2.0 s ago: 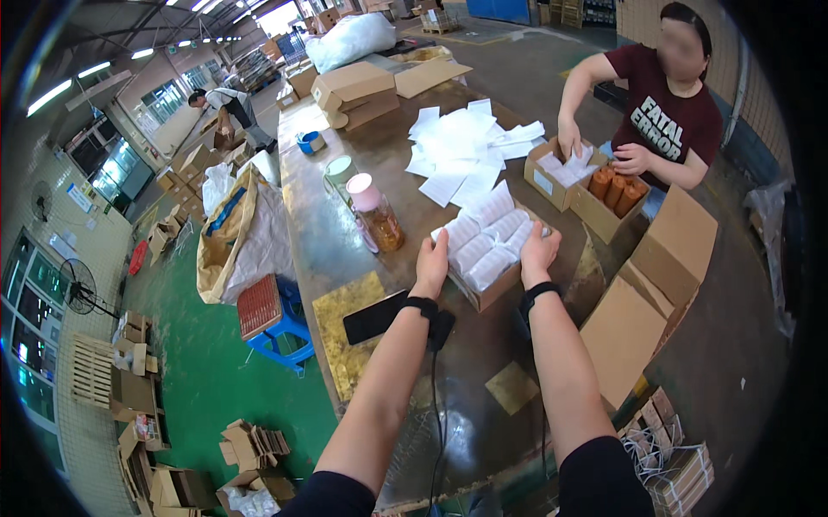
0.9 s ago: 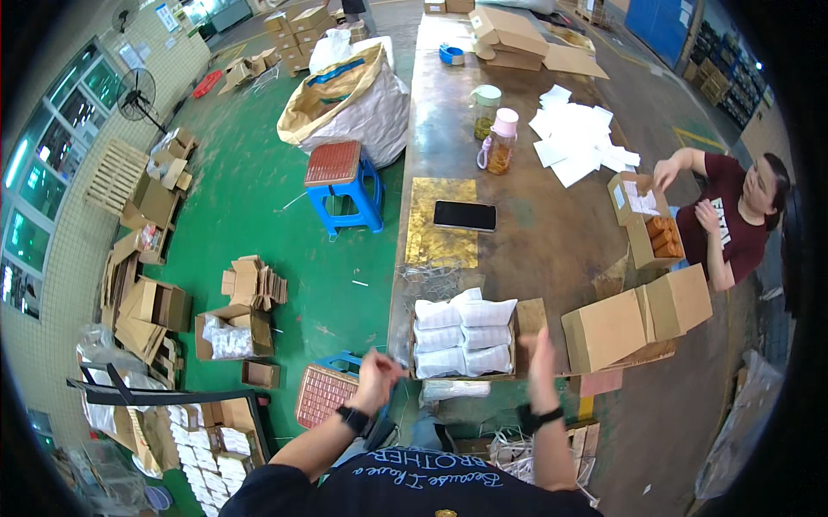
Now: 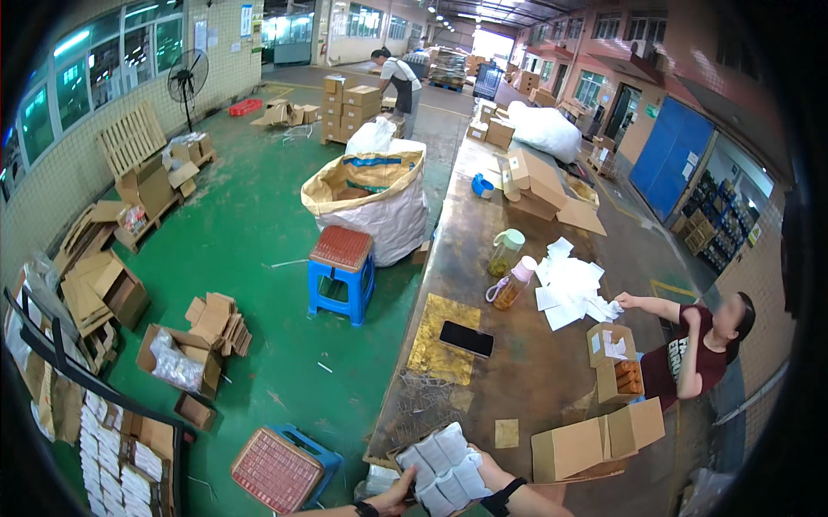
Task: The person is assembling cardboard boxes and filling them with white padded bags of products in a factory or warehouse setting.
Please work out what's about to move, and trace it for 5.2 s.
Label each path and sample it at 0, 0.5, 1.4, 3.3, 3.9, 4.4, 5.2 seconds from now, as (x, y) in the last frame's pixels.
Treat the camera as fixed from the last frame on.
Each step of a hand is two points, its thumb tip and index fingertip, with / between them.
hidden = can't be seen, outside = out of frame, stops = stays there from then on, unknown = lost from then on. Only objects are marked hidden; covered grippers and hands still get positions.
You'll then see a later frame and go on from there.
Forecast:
small open cardboard box of white padded bags: (442, 472) (414, 500) (127, 480) (147, 433) (147, 433) (147, 433) (162, 430)
left hand: (418, 468)/(429, 477) (393, 479)/(401, 491) (118, 474)/(136, 482) (174, 482)/(181, 477) (169, 487)/(169, 478) (169, 483)/(172, 477) (172, 472)/(170, 473)
right hand: (465, 447)/(451, 445) (456, 471)/(433, 469) (122, 447)/(120, 453) (163, 435)/(161, 424) (175, 468)/(178, 462) (171, 462)/(174, 460) (180, 434)/(180, 434)

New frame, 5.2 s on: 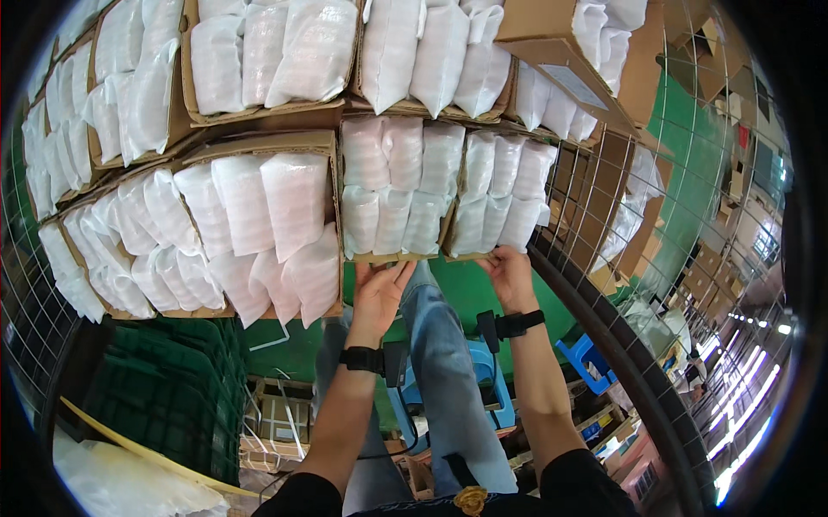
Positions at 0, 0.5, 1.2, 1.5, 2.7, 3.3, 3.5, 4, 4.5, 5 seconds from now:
left hand: (392, 270)/(375, 234) (296, 278)/(312, 258) (313, 281)/(307, 256) (289, 273)/(329, 254) (279, 349)/(294, 342) unknown
right hand: (496, 249)/(494, 241) (462, 272)/(450, 267) (340, 300)/(354, 247) (333, 301)/(349, 288) (441, 362)/(451, 359) (515, 463)/(510, 458) (538, 430)/(534, 426) (578, 380)/(579, 372) (451, 405)/(471, 409) outside/(331, 508)

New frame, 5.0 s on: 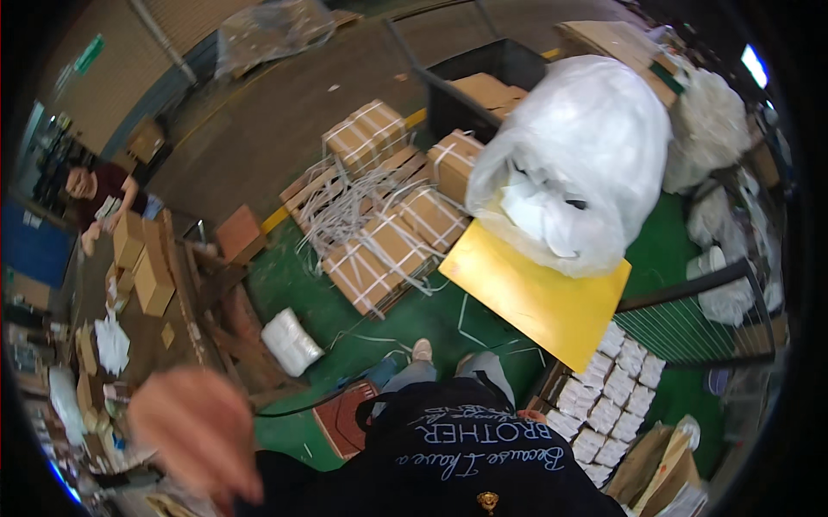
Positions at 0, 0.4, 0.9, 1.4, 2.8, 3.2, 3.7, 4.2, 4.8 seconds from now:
large brown carton with cut white straps: (454, 165) (454, 165) (454, 165) (454, 165) (475, 158) (476, 163) (478, 169) (452, 167) (443, 192)
left hand: (195, 483)/(204, 478) (292, 351)/(284, 348) (279, 245)/(271, 241) (363, 196)/(364, 197) (447, 151)/(446, 146) (471, 138)/(468, 131) (478, 143)/(471, 143) (420, 189)/(413, 188) (417, 189)/(421, 181)
right hand: (524, 414)/(519, 415) (558, 381)/(555, 383) (497, 334)/(499, 341) (410, 215)/(414, 214) (501, 279)/(512, 279) (476, 186)/(495, 187) (500, 181)/(513, 196) (485, 160)/(492, 171) (494, 194)/(497, 213)

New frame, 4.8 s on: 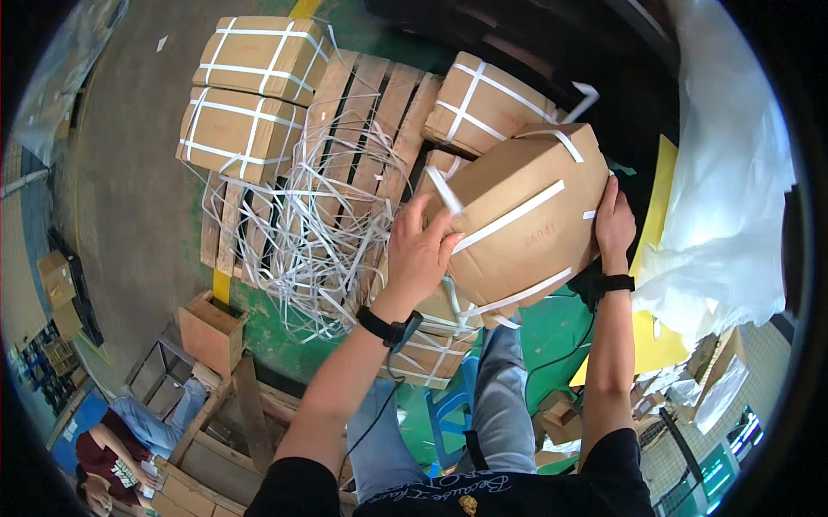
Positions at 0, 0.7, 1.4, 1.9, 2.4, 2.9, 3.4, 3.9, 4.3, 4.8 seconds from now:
large brown carton with cut white straps: (520, 220) (510, 234) (485, 221) (482, 219) (502, 234) (486, 244) (480, 245) (458, 234) (448, 229) (450, 236)
left hand: (452, 232)/(449, 205) (463, 261)/(457, 254) (409, 296)/(400, 283) (364, 337)/(371, 309) (468, 289)/(459, 257) (441, 356)/(430, 348) (439, 344)/(418, 308) (400, 308)/(401, 292) (398, 323)/(396, 291) (417, 305)/(414, 283)
right hand: (613, 178)/(607, 197) (596, 160)/(603, 166) (543, 214)/(580, 183) (458, 327)/(448, 315) (538, 309)/(531, 285) (485, 327)/(486, 324) (471, 304)/(456, 306) (470, 303)/(463, 304) (472, 297)/(462, 295) (459, 301)/(451, 302)

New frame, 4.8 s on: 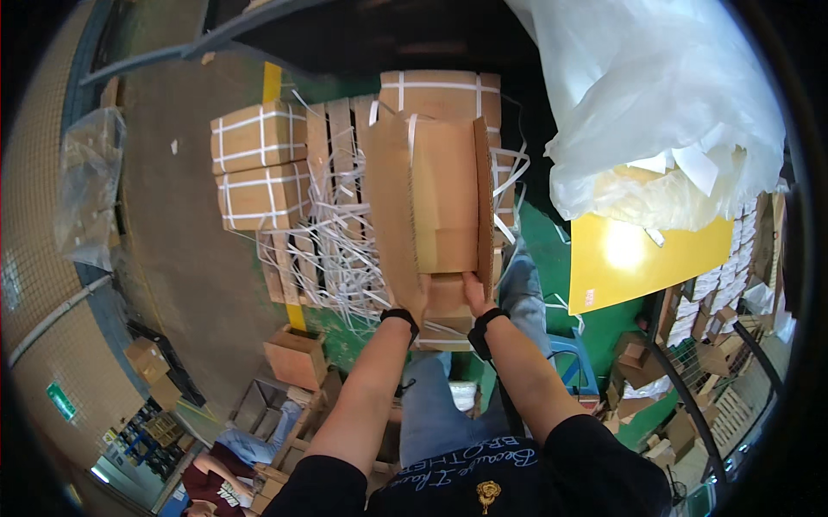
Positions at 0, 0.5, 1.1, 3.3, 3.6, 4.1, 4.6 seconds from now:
large brown carton with cut white straps: (437, 213) (442, 208) (435, 207) (457, 263) (474, 269) (471, 271) (474, 300)
left hand: (429, 275)/(425, 259) (446, 280)/(442, 267) (428, 281)/(427, 265) (474, 307)/(473, 300) (513, 316)/(514, 312) (499, 351)/(501, 335) (440, 357)/(401, 349)
right hand: (467, 264)/(464, 267) (476, 273)/(476, 268) (457, 296)/(457, 275) (471, 301)/(473, 283) (511, 301)/(510, 280) (518, 328)/(514, 319) (540, 298)/(534, 291)

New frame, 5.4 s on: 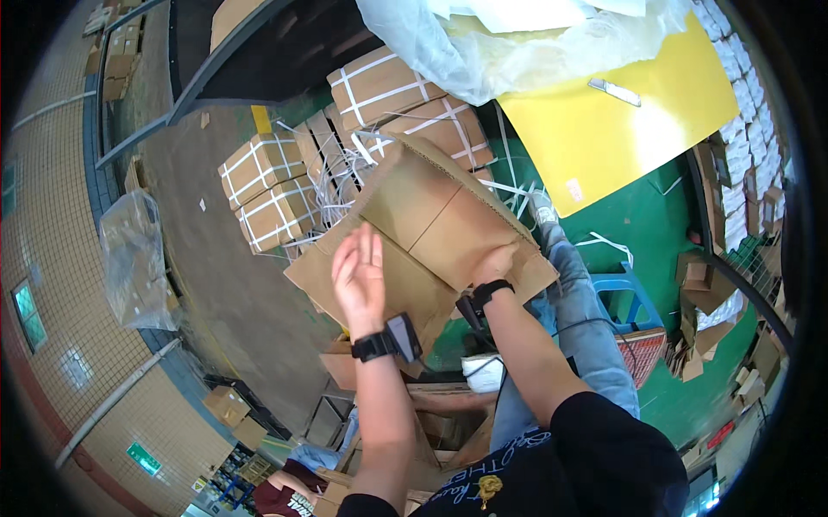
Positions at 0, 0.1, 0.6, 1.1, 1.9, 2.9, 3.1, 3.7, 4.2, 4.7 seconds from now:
large brown carton with cut white straps: (424, 239) (417, 243) (417, 244) (417, 244) (417, 244) (398, 268) (391, 254) (411, 241) stops
small closed brown cardboard box: (474, 237) (464, 237) (482, 244) (500, 264) (717, 89) (689, 39) stops
small closed brown cardboard box: hidden hidden hidden hidden hidden hidden (436, 246) (465, 237) (468, 250) (517, 292)
left hand: (355, 259)/(347, 246) (394, 248)/(397, 235) (465, 251)/(440, 237) (506, 291)/(468, 255) (700, 107)/(667, 85) (431, 255)/(424, 244) (373, 241)/(359, 216) (455, 243)/(440, 236) (470, 255)/(439, 224) (507, 316)/(475, 293)
right hand: (512, 244)/(493, 242) (507, 247)/(491, 249) (520, 263)/(504, 266) (522, 254)/(502, 250) (705, 76)/(702, 101) (522, 326)/(515, 317) (501, 269)/(495, 272) (487, 225)/(479, 221) (504, 238)/(494, 231) (550, 264)/(524, 260)

